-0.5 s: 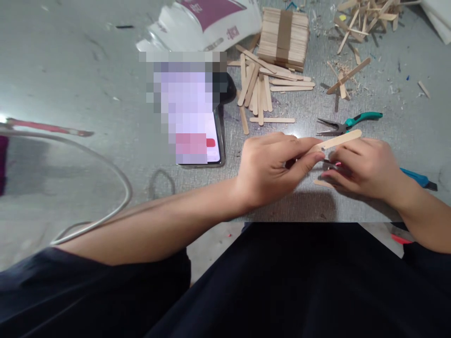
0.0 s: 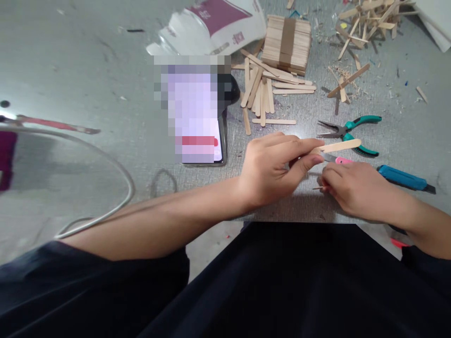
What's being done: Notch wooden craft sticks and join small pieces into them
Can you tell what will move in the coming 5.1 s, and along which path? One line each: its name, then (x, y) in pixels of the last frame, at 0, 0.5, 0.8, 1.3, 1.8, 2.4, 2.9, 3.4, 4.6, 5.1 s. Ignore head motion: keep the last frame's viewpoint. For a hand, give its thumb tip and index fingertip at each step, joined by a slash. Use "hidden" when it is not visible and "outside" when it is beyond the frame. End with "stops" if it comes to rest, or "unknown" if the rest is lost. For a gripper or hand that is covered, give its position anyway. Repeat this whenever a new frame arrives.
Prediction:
notched wooden craft stick: (327, 148) (319, 148) (322, 146) (322, 147) (323, 152) (331, 159) (335, 177) (338, 179) (333, 176) (331, 161)
slotted wooden craft stick: (321, 189) (328, 160) (341, 175) (343, 172) (345, 176) hidden hidden hidden (328, 165) (333, 167)
left hand: (322, 157)/(330, 152) (320, 153)/(328, 152) (328, 146)/(331, 159) (324, 156)/(334, 156) (323, 164)/(337, 159) (329, 165)/(332, 156) (331, 184)/(336, 187) (333, 188)/(333, 191) (322, 185)/(326, 186) (327, 167)/(325, 164)
right hand: (328, 183)/(329, 188) (325, 166)/(335, 167) (326, 157)/(336, 160) (324, 158)/(333, 157) (323, 159)/(332, 162) (336, 165)/(330, 164) unknown

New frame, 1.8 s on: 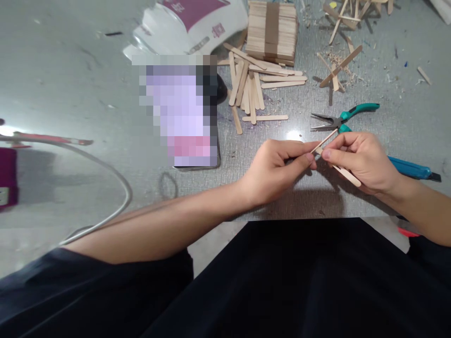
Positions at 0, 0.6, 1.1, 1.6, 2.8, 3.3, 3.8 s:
notched wooden craft stick: (317, 146) (325, 153) (329, 172) (333, 174) (328, 171) (325, 155) (326, 155)
slotted wooden craft stick: (341, 170) hidden hidden hidden (323, 160) (328, 162) (328, 162)
left hand: (318, 158)/(332, 153) (323, 160)/(326, 150) (326, 180)/(331, 183) (328, 183)/(329, 187) (317, 181)/(320, 182) (321, 162)/(318, 159) (320, 162)/(317, 156)
right hand: (316, 154)/(328, 156) (331, 159)/(325, 159) unknown

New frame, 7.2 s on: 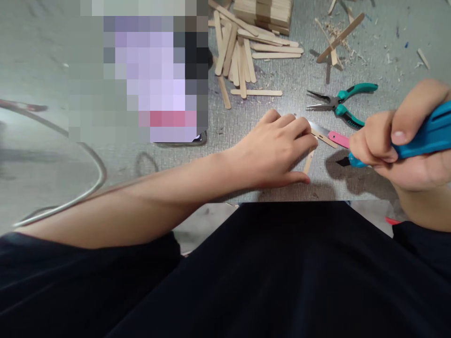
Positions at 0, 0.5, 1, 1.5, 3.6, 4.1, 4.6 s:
blue utility knife: (417, 143) (406, 143) (405, 155) (400, 157) (327, 181) (326, 175) (336, 149)
left hand: (308, 175)/(308, 148) (317, 176)/(320, 145) (315, 169)/(321, 146) (316, 168)/(321, 145) (308, 172)/(323, 145) stops

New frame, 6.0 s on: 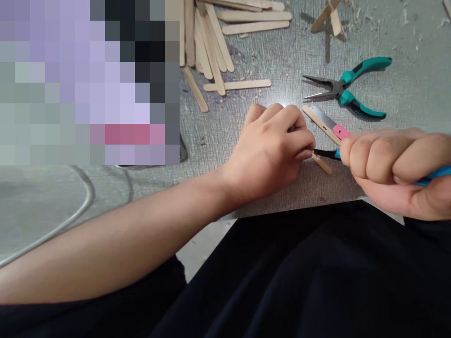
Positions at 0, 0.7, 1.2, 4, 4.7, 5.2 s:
notched wooden craft stick: (316, 159) (317, 159) (317, 159) (293, 89) (299, 95) (298, 94)
blue utility knife: (341, 154) (338, 160) hidden hidden (351, 154) (348, 156)
left hand: (304, 145)/(303, 152) (302, 143)/(300, 154) (300, 143)/(299, 154) (305, 112)/(288, 113) (298, 116)/(283, 125) (299, 117)/(283, 125)

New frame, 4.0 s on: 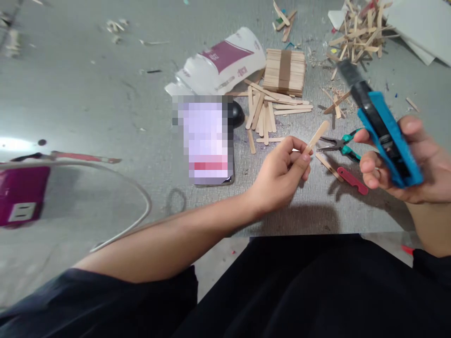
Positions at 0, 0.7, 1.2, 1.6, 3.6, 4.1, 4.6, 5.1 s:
notched wooden craft stick: (310, 146) (313, 150) (313, 150) (311, 150) (311, 144) (312, 147) (312, 147) (320, 158)
pink folding knife: (344, 175) (344, 175) (344, 175) (344, 175) (344, 175) (342, 172) (337, 165) (348, 179)
blue utility knife: (384, 131) (342, 186) (341, 187) (340, 187) (381, 128) (386, 153) stops
left hand: (317, 159)/(305, 159) (312, 161)/(302, 166) (313, 162)/(302, 166) (311, 157)/(305, 163) (324, 157)/(310, 159) (327, 159)/(312, 163) (328, 161)/(313, 166) (333, 171)/(320, 173)
right hand: outside/(405, 141) (341, 176)/(332, 192) (340, 175)/(332, 193) (338, 174)/(323, 177) (372, 128)/(390, 148) (345, 166)/(348, 160) (339, 170)/(343, 173) (340, 166)/(356, 181)

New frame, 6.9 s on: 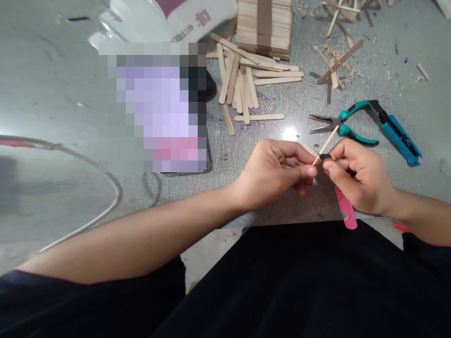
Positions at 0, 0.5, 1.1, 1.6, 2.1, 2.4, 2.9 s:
notched wooden craft stick: (321, 153) (322, 162) (331, 176) (332, 180) (331, 173) (330, 171) (333, 175)
left hand: (339, 178)/(318, 171) (315, 177)/(317, 179) (319, 183)/(323, 190) (314, 185)/(322, 189) (322, 181)/(324, 184) (324, 182)/(323, 185) (324, 183)/(328, 192)
right hand: (325, 166)/(340, 174) (325, 173)/(335, 180) (332, 186)/(339, 190) (340, 186)/(335, 189) unknown

